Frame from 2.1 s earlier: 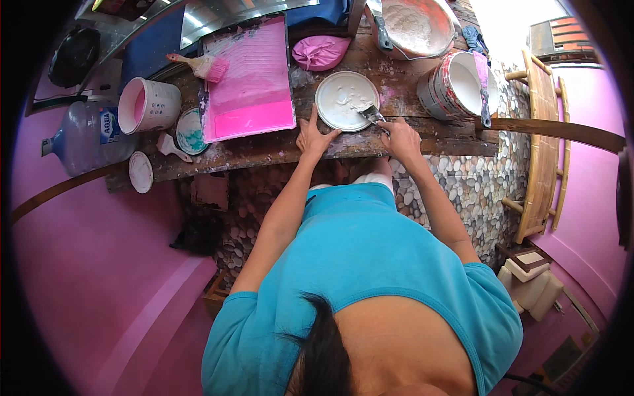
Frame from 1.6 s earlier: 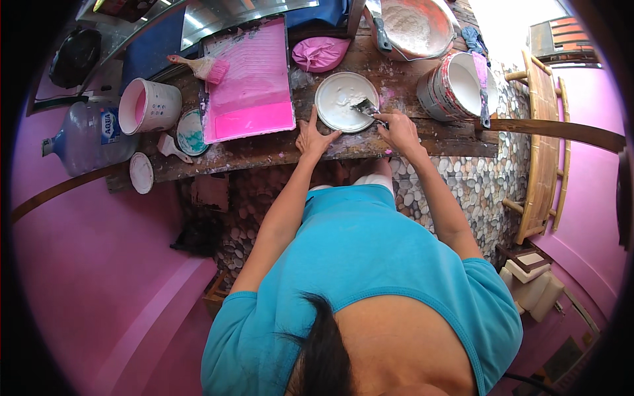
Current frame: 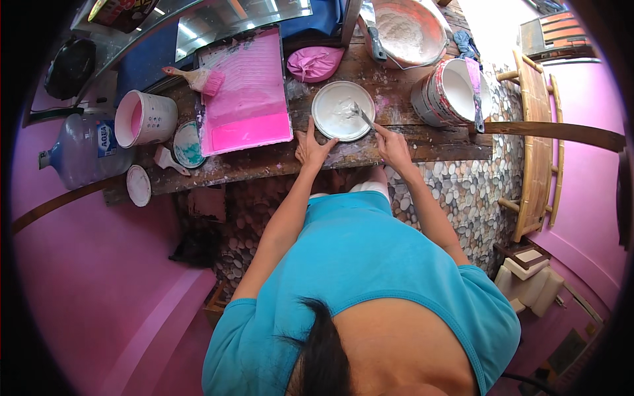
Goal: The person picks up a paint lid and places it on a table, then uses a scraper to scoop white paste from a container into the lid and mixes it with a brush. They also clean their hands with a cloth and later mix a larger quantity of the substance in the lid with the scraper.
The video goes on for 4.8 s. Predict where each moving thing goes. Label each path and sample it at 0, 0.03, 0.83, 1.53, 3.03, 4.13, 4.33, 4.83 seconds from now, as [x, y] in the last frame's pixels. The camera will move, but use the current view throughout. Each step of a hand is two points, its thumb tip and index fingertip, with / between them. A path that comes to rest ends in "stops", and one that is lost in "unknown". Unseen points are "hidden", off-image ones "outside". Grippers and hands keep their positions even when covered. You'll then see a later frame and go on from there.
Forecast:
black-handled paint-stained scraper: [365, 118] [364, 117] [378, 129] [369, 125] [357, 117] [365, 110] [376, 129] [359, 111]
right hand: [380, 134]/[377, 124] [379, 134]/[376, 124] [386, 142]/[382, 133] [379, 142]/[375, 130] [371, 134]/[366, 122] [375, 126]/[372, 116] [385, 143]/[382, 132] [367, 125]/[364, 114]

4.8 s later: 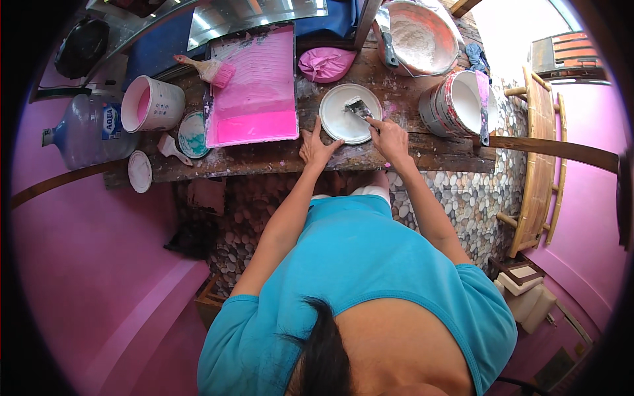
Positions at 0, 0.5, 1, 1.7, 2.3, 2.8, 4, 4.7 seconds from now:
black-handled paint-stained scraper: [366, 115] [375, 122] [367, 130] [369, 130] [368, 111] [375, 125] [375, 134] [375, 134]
right hand: [373, 129]/[370, 119] [382, 136]/[380, 127] [374, 142]/[372, 132] [378, 143]/[375, 133] [376, 126]/[374, 117] [382, 140]/[380, 130] [385, 42]/[396, 43] [373, 50]/[394, 50]

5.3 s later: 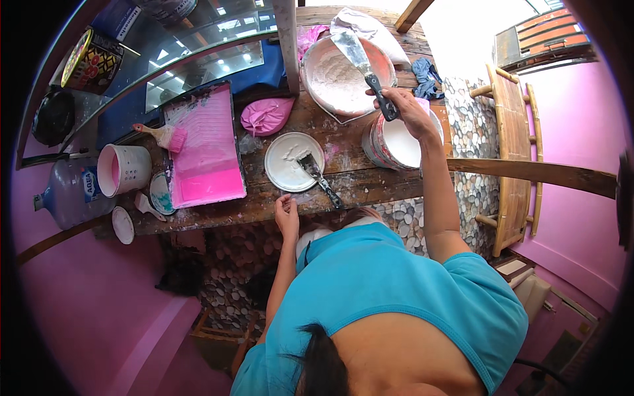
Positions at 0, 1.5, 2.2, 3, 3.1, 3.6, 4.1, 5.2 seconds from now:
gray-handled putty knife: [367, 73] [310, 71] stops
left hand: [293, 199]/[290, 196] [291, 202]/[288, 200] [281, 218]/[278, 217] [277, 223]/[274, 222] stops
right hand: [384, 90]/[370, 93] [305, 79]/[315, 80] [333, 88]/[331, 88] [337, 82]/[339, 89] [341, 80]/[342, 86] [347, 78]/[348, 81] [332, 97]/[341, 103] [354, 68]/[351, 74]

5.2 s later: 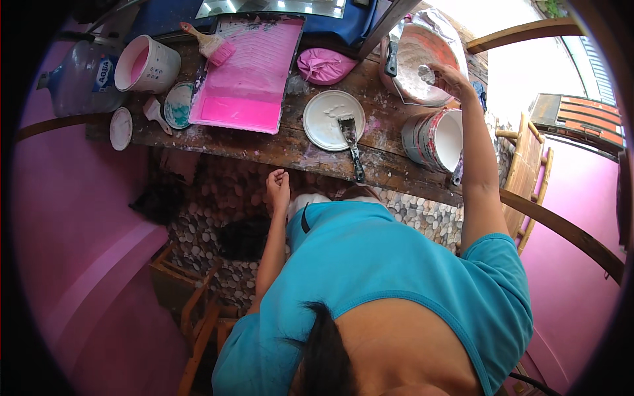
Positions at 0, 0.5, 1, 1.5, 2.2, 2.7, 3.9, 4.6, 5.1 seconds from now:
left hand: [285, 172]/[283, 170] [283, 172]/[281, 170] [269, 193]/[267, 192] [272, 187]/[269, 185] [270, 168]/[268, 167] [256, 171]/[254, 168] stops
right hand: [429, 62]/[423, 66] [384, 67]/[378, 63] [328, 103]/[328, 101] [334, 109]/[330, 104] [396, 119]/[390, 106] [343, 110]/[344, 104] [427, 124]/[426, 124] stops

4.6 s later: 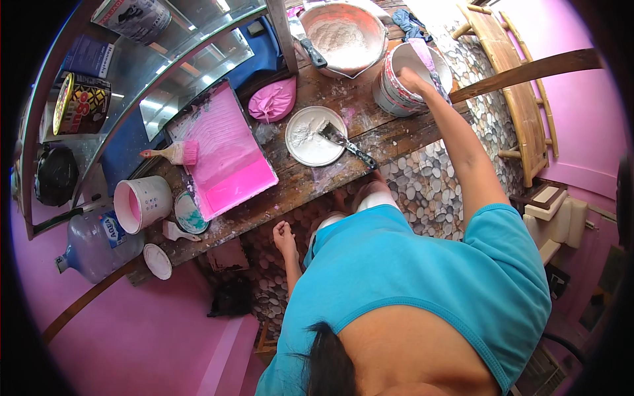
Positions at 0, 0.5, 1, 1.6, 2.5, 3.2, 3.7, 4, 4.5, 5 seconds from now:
blue cloth rag: [409, 25] [409, 25] [409, 25] [409, 25] [409, 25] [411, 23] [479, 46] [480, 35] [474, 29] [478, 44]
left hand: [287, 222]/[284, 221] [287, 220]/[285, 219] [288, 220]/[285, 219] [304, 199]/[311, 201] [476, 139]/[471, 136] [407, 34]/[402, 32] [465, 33]/[454, 33] [471, 33]/[464, 30] [471, 39]/[464, 29] [463, 47]/[452, 37]
right hand: [395, 79]/[398, 82] [392, 83]/[394, 80] [392, 80]/[399, 80] [409, 66]/[399, 64] [485, 146]/[489, 134] [496, 134]/[492, 133] [484, 36]/[467, 32] [471, 27]/[458, 19] [462, 25]/[456, 27] [477, 46]/[460, 29]

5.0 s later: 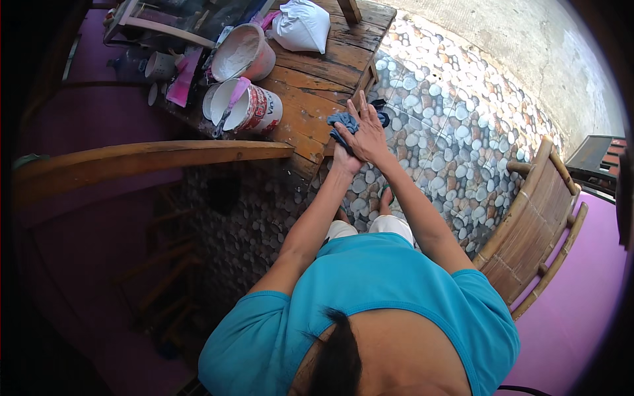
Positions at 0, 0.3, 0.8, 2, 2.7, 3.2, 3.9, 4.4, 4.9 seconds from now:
blue cloth rag: [349, 126] [339, 139] [341, 150] [334, 138] [273, 110] [273, 110] hidden hidden hidden
left hand: [334, 117]/[356, 104] [324, 131]/[345, 116] [336, 130]/[358, 131] [322, 129]/[349, 122] [239, 214]/[248, 209] [203, 177]/[209, 175] [217, 113]/[218, 109] [219, 114]/[218, 105] [215, 107]/[219, 103]
right hand: [338, 124]/[351, 96] [326, 159]/[334, 124] [351, 112]/[337, 116] [333, 143]/[342, 116] [326, 148]/[335, 149] [220, 134]/[232, 121] [225, 124]/[231, 118] [229, 120]/[233, 115] [232, 115]/[238, 109]

